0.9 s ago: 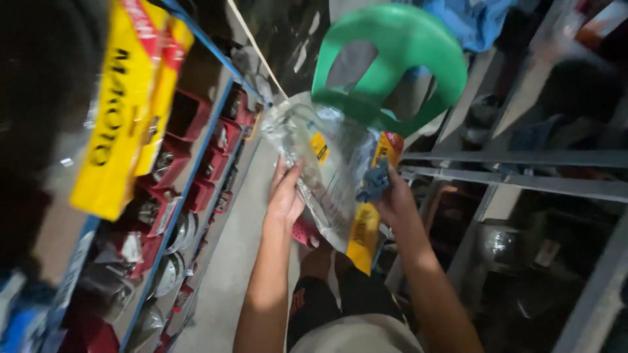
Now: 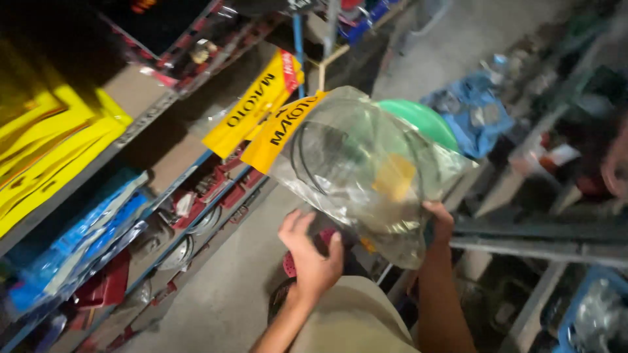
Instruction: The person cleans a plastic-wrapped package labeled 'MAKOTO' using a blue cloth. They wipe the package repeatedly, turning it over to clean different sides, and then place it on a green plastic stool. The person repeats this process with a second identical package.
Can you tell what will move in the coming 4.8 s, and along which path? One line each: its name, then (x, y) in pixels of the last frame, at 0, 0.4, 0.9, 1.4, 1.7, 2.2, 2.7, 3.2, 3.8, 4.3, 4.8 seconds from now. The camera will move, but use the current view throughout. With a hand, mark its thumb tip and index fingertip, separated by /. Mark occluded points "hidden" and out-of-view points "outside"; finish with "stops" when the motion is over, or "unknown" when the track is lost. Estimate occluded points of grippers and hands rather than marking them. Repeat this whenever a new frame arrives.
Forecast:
MAKOTO cable package with yellow header: (355, 176) (316, 190) (219, 283) outside outside outside outside outside outside (292, 264) (343, 209)
blue cloth: (402, 219) (411, 224) (354, 165) outside outside outside outside outside outside outside (365, 280)
left hand: (340, 233)/(325, 211) (310, 247)/(307, 226) (246, 338)/(237, 318) outside outside outside outside outside outside outside/(198, 337) (271, 324)/(280, 274)
right hand: (427, 203)/(423, 202) (401, 198)/(390, 190) (368, 160)/(357, 151) outside outside outside outside outside outside outside/(301, 341) (411, 239)/(399, 223)

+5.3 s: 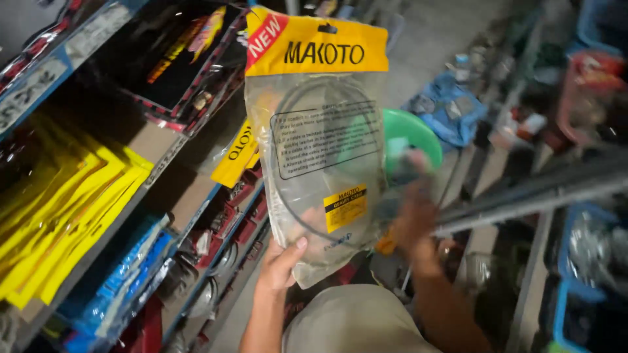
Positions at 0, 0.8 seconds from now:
MAKOTO cable package with yellow header: (319, 147) (272, 269)
blue cloth: (398, 169) outside
left hand: (304, 248)/(306, 217) outside/(255, 330)
right hand: (409, 199)/(423, 177) outside

